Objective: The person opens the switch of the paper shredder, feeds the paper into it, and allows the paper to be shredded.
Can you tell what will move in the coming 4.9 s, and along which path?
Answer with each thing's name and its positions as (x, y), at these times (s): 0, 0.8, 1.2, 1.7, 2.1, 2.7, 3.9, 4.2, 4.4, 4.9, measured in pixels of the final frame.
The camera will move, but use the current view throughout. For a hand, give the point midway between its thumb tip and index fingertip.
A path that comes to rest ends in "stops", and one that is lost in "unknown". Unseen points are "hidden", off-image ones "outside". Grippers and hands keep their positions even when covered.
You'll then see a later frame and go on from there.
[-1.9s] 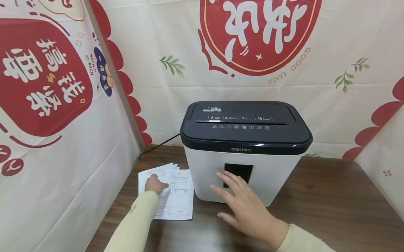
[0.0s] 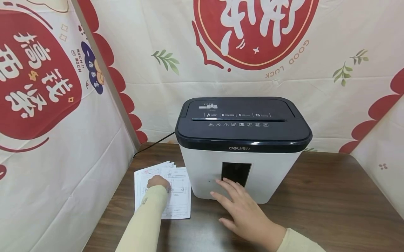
paper sheet with L-shaped bracket drawing: (172, 193) (173, 193) (173, 194) (174, 194) (173, 195) (168, 197) (178, 202) (187, 202) (194, 200) (213, 200)
left hand: (170, 187) (167, 186) (166, 187) (165, 188) (164, 189) (158, 193) (165, 197) (171, 196) (179, 194) (198, 190)
right hand: (222, 207) (224, 208) (225, 209) (227, 207) (229, 207) (232, 203) (238, 196) (238, 195) (239, 194) (244, 194)

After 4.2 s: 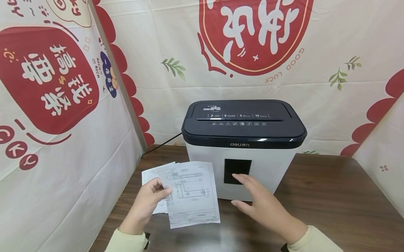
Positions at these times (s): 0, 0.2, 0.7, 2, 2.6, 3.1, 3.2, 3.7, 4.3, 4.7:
paper sheet with L-shaped bracket drawing: (191, 195) (198, 193) (215, 192) (236, 172) (244, 146) (250, 119) (251, 115) (254, 91) (251, 79) (246, 77)
left hand: (177, 189) (184, 187) (202, 183) (217, 163) (221, 141) (226, 114) (227, 111) (231, 91) (231, 80) (229, 78)
right hand: (239, 188) (240, 188) (244, 186) (261, 167) (272, 146) (275, 116) (276, 112) (282, 92) (279, 81) (273, 79)

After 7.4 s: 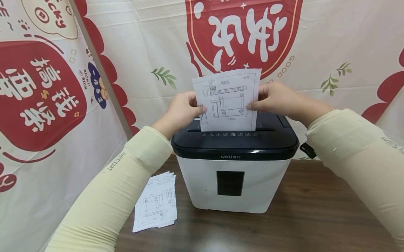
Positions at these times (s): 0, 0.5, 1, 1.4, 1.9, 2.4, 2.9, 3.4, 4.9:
paper sheet with L-shaped bracket drawing: (227, 106) (229, 112) (230, 118) (230, 120) (230, 125) (231, 130) hidden hidden hidden
left hand: (214, 106) (215, 112) (215, 114) (213, 116) (213, 121) (214, 122) (213, 117) (207, 117) (174, 137)
right hand: (249, 104) (250, 108) (252, 110) (256, 117) (257, 121) (258, 119) (254, 116) (250, 117) (229, 146)

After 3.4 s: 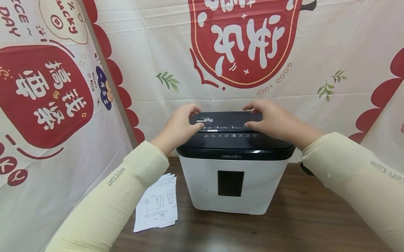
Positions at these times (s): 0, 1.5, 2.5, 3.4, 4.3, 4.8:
left hand: (209, 118) (177, 137) (160, 158) (152, 177) (147, 193) (150, 196)
right hand: (250, 119) (230, 146) (221, 166) (213, 184) (210, 194) (210, 196)

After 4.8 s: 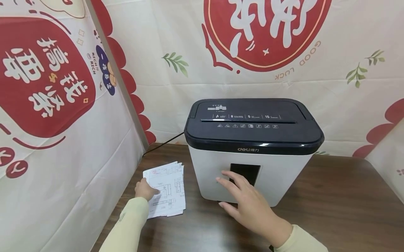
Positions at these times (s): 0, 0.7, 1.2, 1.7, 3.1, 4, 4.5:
left hand: (158, 186) (161, 190) (161, 190) (163, 192) (163, 191) (157, 194) (156, 197)

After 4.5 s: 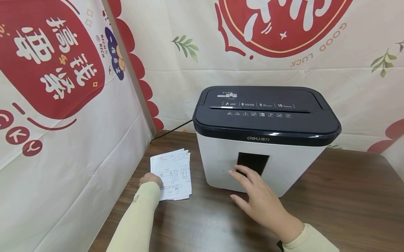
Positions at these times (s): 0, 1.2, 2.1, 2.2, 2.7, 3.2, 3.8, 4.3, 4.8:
paper sheet with drawing and red stamp: (170, 177) (172, 179) (171, 180) (171, 180) (171, 180) (169, 177) (165, 171) (164, 164) (163, 156)
left hand: (163, 184) (161, 185) (158, 186) (158, 186) (157, 187) (157, 183) (152, 182) (149, 179) (148, 173)

